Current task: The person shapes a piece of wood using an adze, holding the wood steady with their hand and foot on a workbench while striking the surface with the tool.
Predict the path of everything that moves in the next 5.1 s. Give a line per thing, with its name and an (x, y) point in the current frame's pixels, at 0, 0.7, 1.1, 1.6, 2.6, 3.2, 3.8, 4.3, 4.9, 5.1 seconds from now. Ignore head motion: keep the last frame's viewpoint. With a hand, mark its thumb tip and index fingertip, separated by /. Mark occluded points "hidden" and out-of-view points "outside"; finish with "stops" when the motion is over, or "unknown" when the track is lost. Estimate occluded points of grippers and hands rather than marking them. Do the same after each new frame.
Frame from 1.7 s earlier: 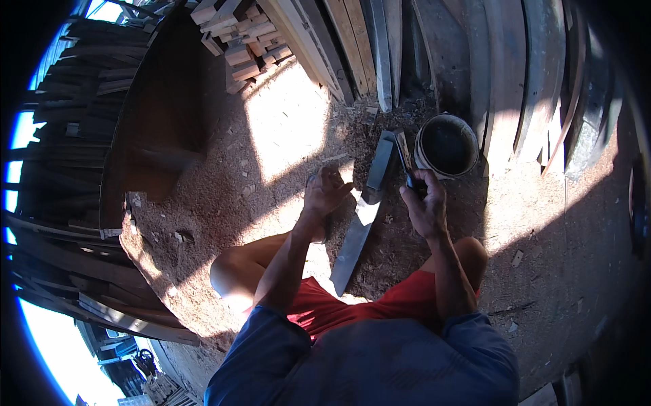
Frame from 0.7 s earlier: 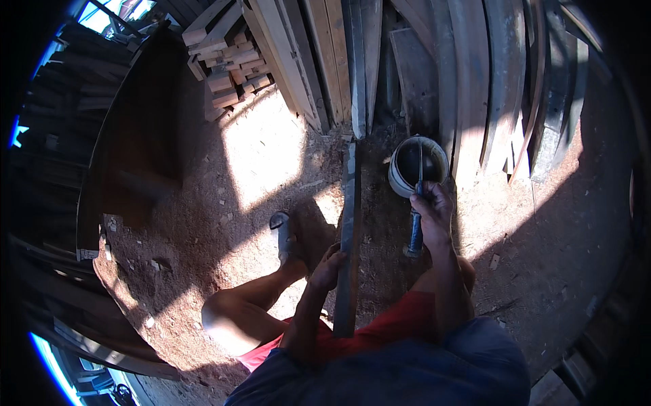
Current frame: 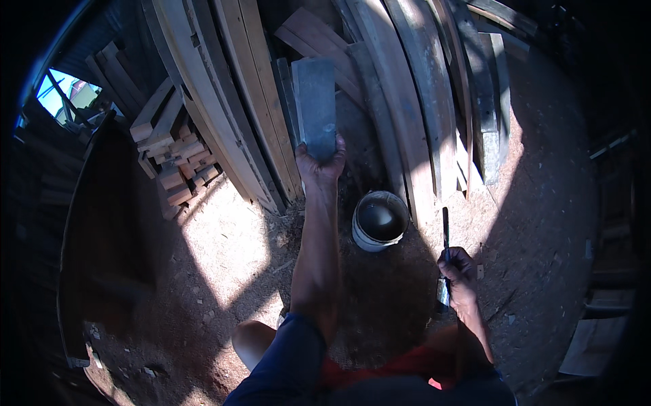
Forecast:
chisel with dark handle and pale butt: (446, 259) (398, 314) (409, 336) (308, 245) (134, 175) (117, 170) (118, 171) (67, 107) (50, 96) (46, 92)
long grey plank with sharpening stone: (316, 120) (287, 148) (287, 148) (287, 148) hidden hidden hidden hidden hidden hidden
left hand: (296, 143)/(309, 130) (266, 132)/(286, 137) outside/(185, 392) (227, 394)/(237, 404) (139, 367)/(159, 366) (59, 283)/(72, 284) (72, 222)/(81, 227) (76, 191)/(80, 194) (82, 159)/(85, 161) (85, 158)/(88, 161)
right hand: (436, 263)/(443, 259) (393, 297)/(394, 293) (408, 325)/(403, 325) (285, 246)/(294, 231) (127, 183)/(136, 180) (111, 178)/(121, 174) (112, 176)/(121, 173) (67, 103)/(68, 103) unknown

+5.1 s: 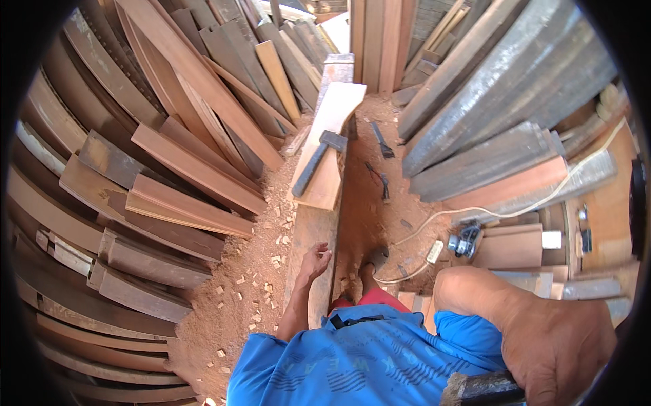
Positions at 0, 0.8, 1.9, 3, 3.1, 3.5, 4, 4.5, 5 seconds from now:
chisel with dark handle and pale butt: (500, 388) (401, 193) hidden hidden hidden hidden (399, 215) stops
dark square-headed mallet: (317, 158) (319, 151) (385, 169) (383, 178) (384, 178) (387, 184) (396, 187) (400, 187) (396, 194)
pale wooden board with curved edge: (325, 145) (325, 145) (325, 145) (324, 154) (324, 154) (319, 156) stops
left hand: (329, 252)/(325, 244) (308, 196)/(295, 187) (330, 165)/(318, 164) (294, 186)/(292, 198) (293, 186)/(292, 198) (289, 189)/(288, 199) (287, 188)/(285, 199) (287, 189)/(283, 201) (291, 183)/(289, 194)

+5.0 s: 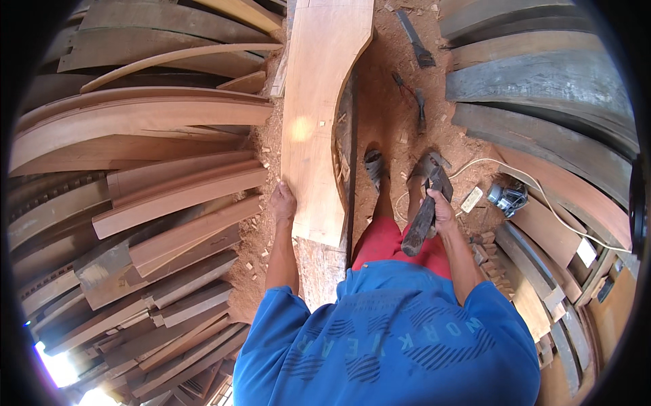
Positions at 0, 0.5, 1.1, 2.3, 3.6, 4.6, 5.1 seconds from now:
chisel with dark handle and pale butt: (431, 220) (429, 220) (425, 219) hidden hidden (358, 202) (341, 210)
dark square-headed mallet: (427, 209) (423, 206) (419, 204) (413, 209) (401, 197) (371, 233) (354, 229)
pale wooden board with curved edge: (313, 117) (316, 118) (319, 115) (319, 120) (323, 123) (325, 129) (304, 136)
left hand: (283, 181)/(285, 185) (284, 181)/(287, 187) (285, 182)/(287, 186) (287, 180)/(290, 184) (295, 196)/(295, 194) (318, 210)/(311, 204) (336, 212)/(300, 177)
right hand: (429, 190)/(426, 191) (424, 188)/(423, 190) (419, 187)/(419, 191) (413, 187)/(412, 190) (405, 177)/(403, 181) (369, 215)/(360, 218) (351, 211)/(343, 210)

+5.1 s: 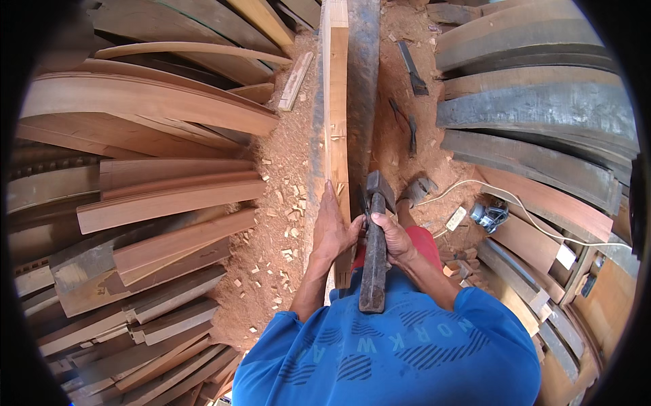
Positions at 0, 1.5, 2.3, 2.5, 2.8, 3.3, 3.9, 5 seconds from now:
chisel with dark handle and pale butt: (364, 215) (490, 151) (453, 144) (445, 143) (420, 126) hidden hidden hidden
dark square-headed mallet: (376, 233) (486, 175) (461, 151) (449, 128) (419, 110) (410, 165) (427, 205) (451, 249)
pale wooden board with curved edge: (336, 142) (358, 142) (368, 156) (367, 147) (344, 142) (332, 137) (347, 141) (353, 101)
left hand: (358, 218)/(325, 182) (294, 203)/(297, 180) (331, 204)/(297, 169) (326, 202)/(301, 182) (318, 202)/(294, 197) (317, 186)/(294, 187) (330, 177)/(301, 173) (359, 201)/(351, 172)
right hand: (375, 216)/(364, 216) (502, 154)/(490, 149) (470, 132)/(460, 127) (458, 109)/(448, 105) (426, 87)/(418, 92) (412, 141)/(406, 145) (431, 185)/(423, 186) (459, 235)/(450, 236)

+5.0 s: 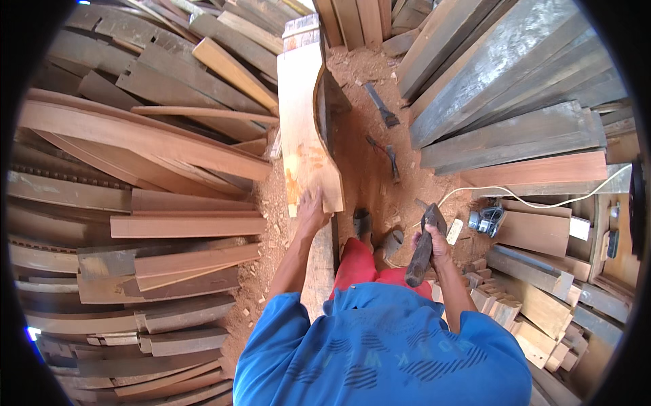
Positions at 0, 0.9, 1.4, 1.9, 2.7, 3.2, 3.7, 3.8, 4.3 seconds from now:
dark square-headed mallet: (426, 242) (444, 253) (447, 257) (446, 230) (363, 219) (369, 211) (370, 209) (368, 208) (377, 222)
pale wooden board with curved edge: (303, 130) (304, 133) (304, 133) (304, 133) (302, 135) (305, 134) (306, 132) (305, 131) (306, 148)
left hand: (332, 214)/(321, 190) (350, 272)/(351, 275) (330, 277)/(330, 277) (289, 219)/(287, 217) (301, 193)/(295, 192) (300, 193)/(298, 185) (328, 169)/(339, 149) (331, 169)/(338, 152) (345, 187)/(345, 169)
right hand: (429, 226)/(424, 230) (449, 239)/(443, 242) (454, 242)/(446, 246) (448, 216)/(440, 214) (357, 206)/(358, 210) (360, 205)/(363, 208) (359, 203)/(361, 207) (358, 204)/(360, 208) (366, 222)/(369, 223)

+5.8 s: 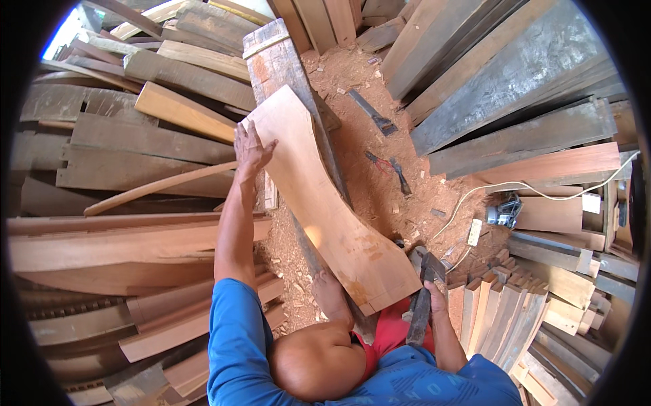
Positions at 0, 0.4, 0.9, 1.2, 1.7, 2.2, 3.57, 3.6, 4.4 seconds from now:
chisel with dark handle and pale butt: hidden hidden hidden hidden hidden (382, 273) (301, 178) (300, 178) (303, 190)
dark square-headed mallet: (425, 292) (438, 287) (472, 250) (479, 261) (494, 292) (404, 261) (422, 248) (423, 249) (439, 227)
pale wooden board with curved edge: (318, 206) (326, 202) (338, 239) (346, 261) (361, 273) (337, 273) stops
left hand: (274, 143)/(248, 121) (272, 131)/(251, 117) (257, 189)/(236, 181) (267, 216)/(246, 205) (289, 228)/(265, 205) (389, 294)/(408, 277) (324, 169)/(310, 169) (324, 169)/(310, 169) (323, 180)/(310, 178)
right hand: (428, 281)/(419, 283) (438, 273)/(431, 274) (468, 237)/(464, 241) (475, 249)/(473, 252) (489, 279)/(487, 281) (411, 240)/(394, 231) (371, 252)/(390, 222) (372, 252)/(391, 223) (336, 230)/(345, 197)

